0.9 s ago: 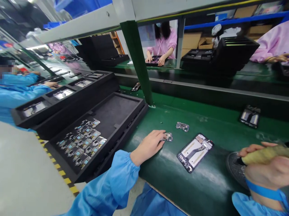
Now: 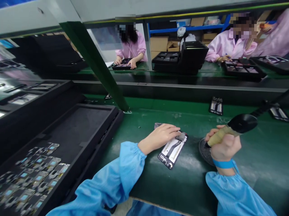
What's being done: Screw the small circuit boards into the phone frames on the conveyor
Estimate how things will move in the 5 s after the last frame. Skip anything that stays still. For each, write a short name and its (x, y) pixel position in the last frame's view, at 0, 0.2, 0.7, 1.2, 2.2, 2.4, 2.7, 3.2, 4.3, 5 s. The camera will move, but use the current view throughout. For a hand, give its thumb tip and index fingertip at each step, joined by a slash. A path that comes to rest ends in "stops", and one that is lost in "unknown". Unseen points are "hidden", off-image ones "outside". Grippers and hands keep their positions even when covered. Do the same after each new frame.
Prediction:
electric screwdriver with tape-wrapped grip: (231, 129) (231, 129) (231, 129) (231, 129) (232, 129) (247, 138) (227, 133) (219, 133) (238, 138) (203, 133)
black phone frame with silver interior: (173, 149) (173, 149) (173, 149) (173, 149) (183, 169) stops
small circuit board: (180, 136) (181, 136) (181, 136) (181, 136) (187, 150) (188, 150) (188, 150) (189, 150) (189, 150) (187, 151)
left hand: (174, 137)/(180, 135) (175, 135)/(182, 133) (174, 138)/(182, 136) (177, 138)/(182, 135) (187, 156)/(190, 150) (186, 155)/(190, 151) (187, 155)/(191, 151) (187, 156)/(191, 151) (180, 153)/(184, 150) (181, 154)/(183, 151)
right hand: (231, 133)/(219, 129) (231, 133)/(219, 128) (232, 134)/(219, 129) (232, 134)/(219, 128) (234, 133)/(221, 128) (247, 144)/(225, 130) (223, 139)/(209, 130) (215, 139)/(205, 132) (235, 141)/(217, 129) (204, 140)/(194, 131)

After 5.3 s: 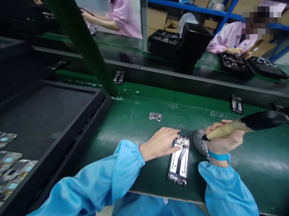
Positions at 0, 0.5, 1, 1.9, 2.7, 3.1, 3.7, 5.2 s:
electric screwdriver with tape-wrapped grip: (242, 126) (232, 123) (230, 123) (217, 133) (206, 135) (240, 128) (227, 122) (223, 125)
black phone frame with silver interior: (179, 160) (194, 164) (191, 167) (160, 163) (156, 161) (176, 159) (201, 96) (228, 94)
black phone frame with silver interior: (119, 76) (119, 76) (119, 76) (119, 76) (119, 76) (119, 76) (119, 76) (167, 83)
small circuit board: (182, 142) (188, 149) (188, 149) (180, 141) (179, 141) (180, 141) (188, 91) hidden
left hand: (178, 146)/(179, 139) (182, 156)/(190, 138) (183, 156)/(191, 138) (170, 133)/(178, 131) (171, 135)/(179, 132) (185, 185)/(183, 168) (183, 114)/(186, 107) (169, 89)/(160, 85)
right hand: (245, 133)/(223, 124) (233, 128)/(216, 123) (232, 129)/(216, 124) (219, 139)/(200, 127) (203, 142)/(189, 130) (242, 136)/(218, 123) (230, 126)/(215, 122) (225, 127)/(213, 122)

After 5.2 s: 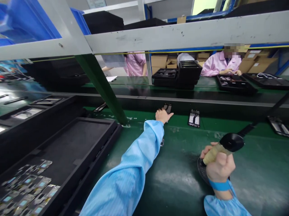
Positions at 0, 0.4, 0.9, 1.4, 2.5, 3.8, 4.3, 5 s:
electric screwdriver with tape-wrapped grip: (222, 148) (222, 146) (223, 147) (223, 147) (224, 146) (221, 142) (223, 147) (225, 146)
black phone frame with silver interior: (167, 109) (173, 115) (176, 184) (175, 172) stops
small circuit board: (162, 143) (162, 143) (162, 143) (160, 141) (162, 144) (163, 142) (177, 148) (177, 154)
left hand: (171, 113)/(163, 110) (166, 123)/(168, 112) (173, 169)/(183, 177) (156, 143)/(159, 140) (161, 146)/(163, 142) (160, 148)/(162, 141) (176, 151)/(178, 147) (176, 158)/(178, 154)

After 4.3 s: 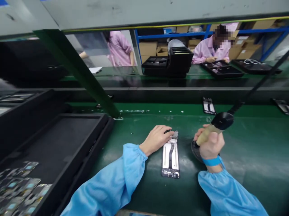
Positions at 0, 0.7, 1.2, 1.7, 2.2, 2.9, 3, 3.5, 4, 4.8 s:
electric screwdriver with tape-wrapped grip: (214, 128) (217, 127) (216, 127) (216, 127) (214, 131) (207, 132) (207, 132) (218, 129) (217, 129) (196, 134)
black phone frame with silver interior: (171, 156) (171, 156) (172, 157) (182, 174) stops
small circuit board: (173, 135) (172, 140) (171, 140) (182, 153) (183, 153) (183, 153) (183, 153) (183, 154) (182, 153) (180, 153)
left hand: (171, 137)/(173, 133) (171, 144)/(173, 140) (171, 144)/(172, 140) (180, 156)/(182, 152) (182, 158)/(184, 153) (182, 158)/(184, 154) (182, 158)/(184, 153) (176, 156)/(179, 151) (173, 155)/(177, 152) (172, 151)/(176, 148)
right hand: (215, 131)/(206, 127) (217, 132)/(206, 128) (217, 132)/(206, 128) (216, 131)/(206, 128) (215, 138)/(200, 128) (204, 138)/(195, 132) (208, 138)/(198, 131) (219, 135)/(205, 130) (219, 136)/(207, 130) (194, 142)/(186, 133)

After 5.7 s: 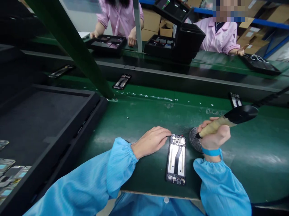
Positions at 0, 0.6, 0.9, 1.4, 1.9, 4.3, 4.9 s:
electric screwdriver with tape-wrapped grip: (226, 121) (227, 121) (223, 137) (201, 132) (227, 126) hidden hidden
black phone frame with silver interior: (176, 159) (172, 161) (170, 161) (168, 161) (168, 160) (212, 91) (212, 91)
left hand: (167, 138)/(172, 136) (167, 138)/(172, 136) (168, 139)/(173, 137) (169, 139)/(173, 138) (175, 160)/(176, 156) (135, 163)/(145, 146) outside
right hand: (228, 126)/(212, 121) (228, 127)/(212, 121) (242, 144)/(216, 124) (199, 136)/(186, 127) (227, 131)/(207, 120) unknown

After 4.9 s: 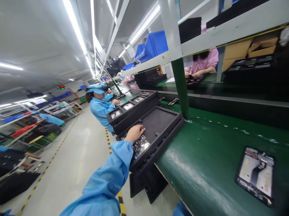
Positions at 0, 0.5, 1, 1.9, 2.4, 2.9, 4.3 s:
black phone frame with silver interior: (256, 175) (256, 175) (256, 175) (256, 175) (256, 175) (260, 173) outside
small circuit board: (142, 129) (201, 161) (222, 141) (259, 152) (258, 156) (263, 157) outside
left hand: (144, 128)/(143, 127) (199, 151)/(206, 153) (221, 146)/(228, 139) (251, 152)/(260, 151) (254, 156)/(261, 156) (259, 162)/(264, 159) outside

